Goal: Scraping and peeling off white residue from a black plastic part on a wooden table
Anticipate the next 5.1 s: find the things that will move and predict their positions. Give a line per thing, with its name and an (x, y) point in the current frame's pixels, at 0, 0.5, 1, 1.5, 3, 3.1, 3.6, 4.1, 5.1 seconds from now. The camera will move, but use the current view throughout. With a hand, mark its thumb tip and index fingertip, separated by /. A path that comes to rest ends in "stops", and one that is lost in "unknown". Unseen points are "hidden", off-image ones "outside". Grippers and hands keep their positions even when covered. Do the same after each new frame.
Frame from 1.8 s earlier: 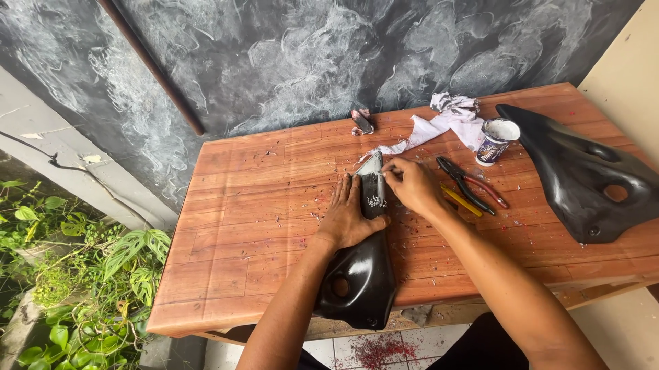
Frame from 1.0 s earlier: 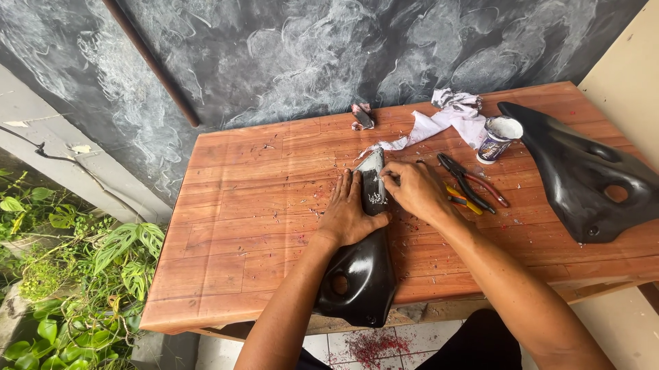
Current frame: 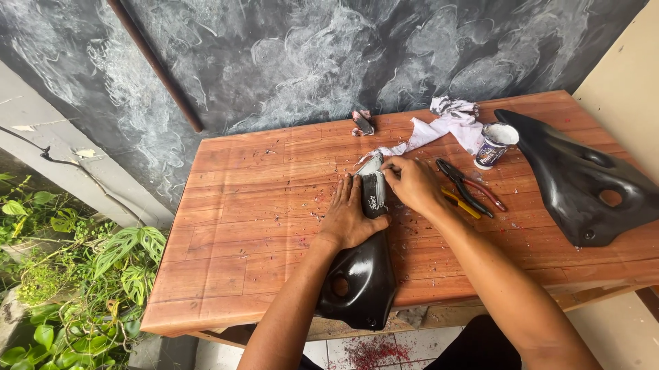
orange utility knife: (449, 201) (457, 215) (456, 218) (456, 221) (447, 178) (448, 179) (453, 191) (455, 191) (456, 200)
right hand: (390, 175)/(385, 172) (392, 194)/(388, 192) (390, 178)/(385, 174) (392, 198)/(384, 194) (388, 162)/(384, 161) (388, 165)/(382, 165) (390, 172)/(386, 169) (389, 174)/(384, 170) (389, 186)/(384, 180)

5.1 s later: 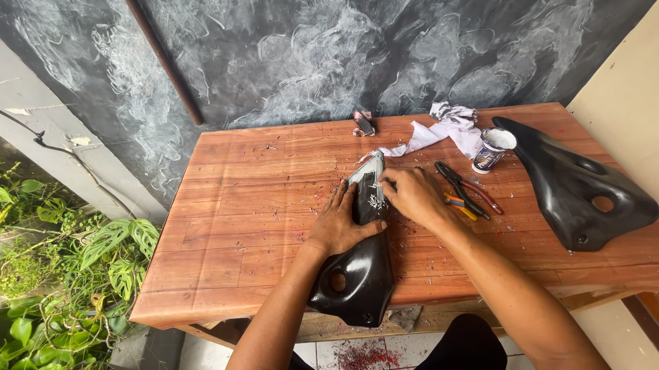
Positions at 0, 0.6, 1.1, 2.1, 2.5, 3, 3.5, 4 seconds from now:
orange utility knife: (453, 200) (453, 196) (456, 206) (457, 210) (455, 206) (457, 211) (448, 188) (448, 191)
right hand: (388, 184)/(383, 179) (389, 180)/(382, 178) (386, 192)/(383, 191) (387, 196)/(381, 193) (390, 187)/(385, 182) (388, 194)/(381, 188) (387, 169)/(383, 170) (387, 177)/(384, 181)

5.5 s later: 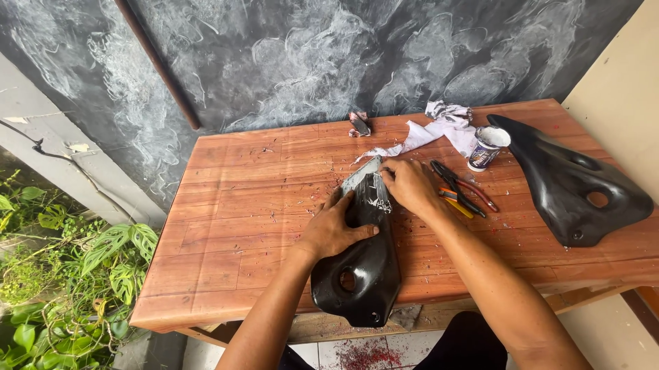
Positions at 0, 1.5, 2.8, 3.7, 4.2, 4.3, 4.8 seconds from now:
right hand: (387, 176)/(382, 174) (386, 191)/(379, 189) (382, 184)/(377, 185) (379, 176)/(377, 178) (382, 187)/(375, 186) (384, 178)/(377, 177) (377, 176)/(375, 178)

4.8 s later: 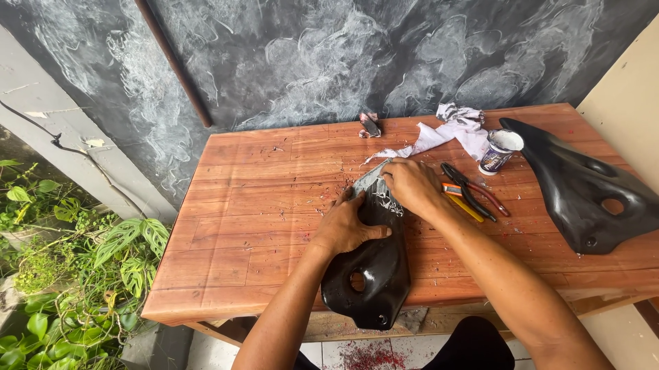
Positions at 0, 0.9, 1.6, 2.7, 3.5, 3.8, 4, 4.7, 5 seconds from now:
orange utility knife: (451, 189) (454, 189) (445, 183) (463, 201) (466, 205) (468, 214) (469, 211) (470, 211) (464, 207)
left hand: (392, 233)/(362, 195) (390, 239)/(363, 198) (385, 233)/(359, 198) (384, 235)/(373, 202) (385, 241)/(375, 206) (384, 241)/(375, 206) (385, 241)/(375, 206) (389, 245)/(370, 208) (389, 244)/(368, 208)
right hand: (387, 176)/(385, 178) (388, 180)/(382, 181) (380, 181)/(376, 183) (396, 186)/(391, 182) (400, 190)/(393, 186) (397, 199)/(392, 197) (398, 199)/(392, 197) (397, 199)/(392, 198) (393, 196)/(389, 193)

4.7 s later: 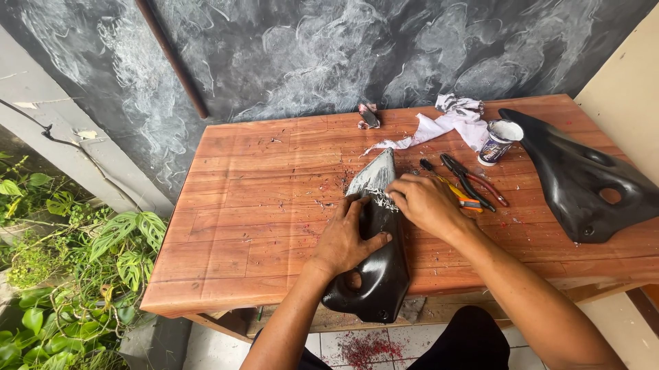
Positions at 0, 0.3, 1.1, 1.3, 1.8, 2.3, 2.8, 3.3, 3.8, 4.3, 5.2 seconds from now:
black plastic fairing with grey-white tip: (381, 250) (381, 250) (382, 250) (381, 249) (381, 250) (381, 250) (380, 250) (381, 250) (380, 253) (379, 238) (367, 242)
orange utility knife: (468, 203) (462, 200) (460, 197) (462, 202) (455, 195) (460, 200) (453, 195) (454, 200) (444, 212) hidden hidden
left hand: (387, 238)/(368, 201) (388, 237)/(367, 201) (388, 237)/(366, 202) (388, 237)/(366, 203) (388, 237)/(365, 203) (388, 237)/(364, 204) (388, 238)/(363, 204) (389, 238)/(361, 204) (390, 245)/(357, 199) (409, 253)/(377, 198) (397, 230)/(364, 179)
right hand: (396, 192)/(390, 191) (391, 189)/(387, 186) (389, 188)/(386, 188) (390, 193)/(385, 191) (386, 188)/(382, 185) (389, 193)/(382, 189) (384, 187)/(379, 186) (384, 198)/(376, 196) (376, 205)/(372, 200) (407, 192)/(399, 182) (384, 183)/(381, 164)

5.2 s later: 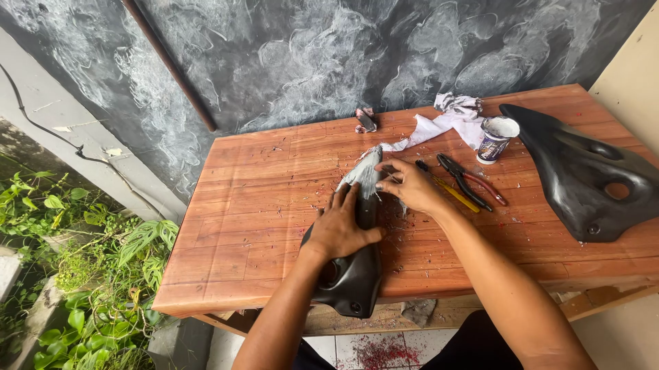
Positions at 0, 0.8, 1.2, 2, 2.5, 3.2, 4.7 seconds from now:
black plastic fairing with grey-white tip: (358, 247) (336, 230) (328, 226) (322, 223) (317, 223) stops
orange utility knife: hidden hidden (408, 216) (377, 222) (392, 220) (388, 224) (390, 232)
left hand: (386, 235)/(356, 184) (361, 213)/(336, 177) (353, 204)/(337, 178) (350, 203)/(338, 173) (347, 202)/(337, 177) stops
right hand: (380, 187)/(377, 169) (367, 174)/(362, 158) (378, 170)/(371, 170) (353, 179)/(351, 181) (372, 177)/(367, 174) (368, 178)/(362, 177) (359, 186)/(352, 187)

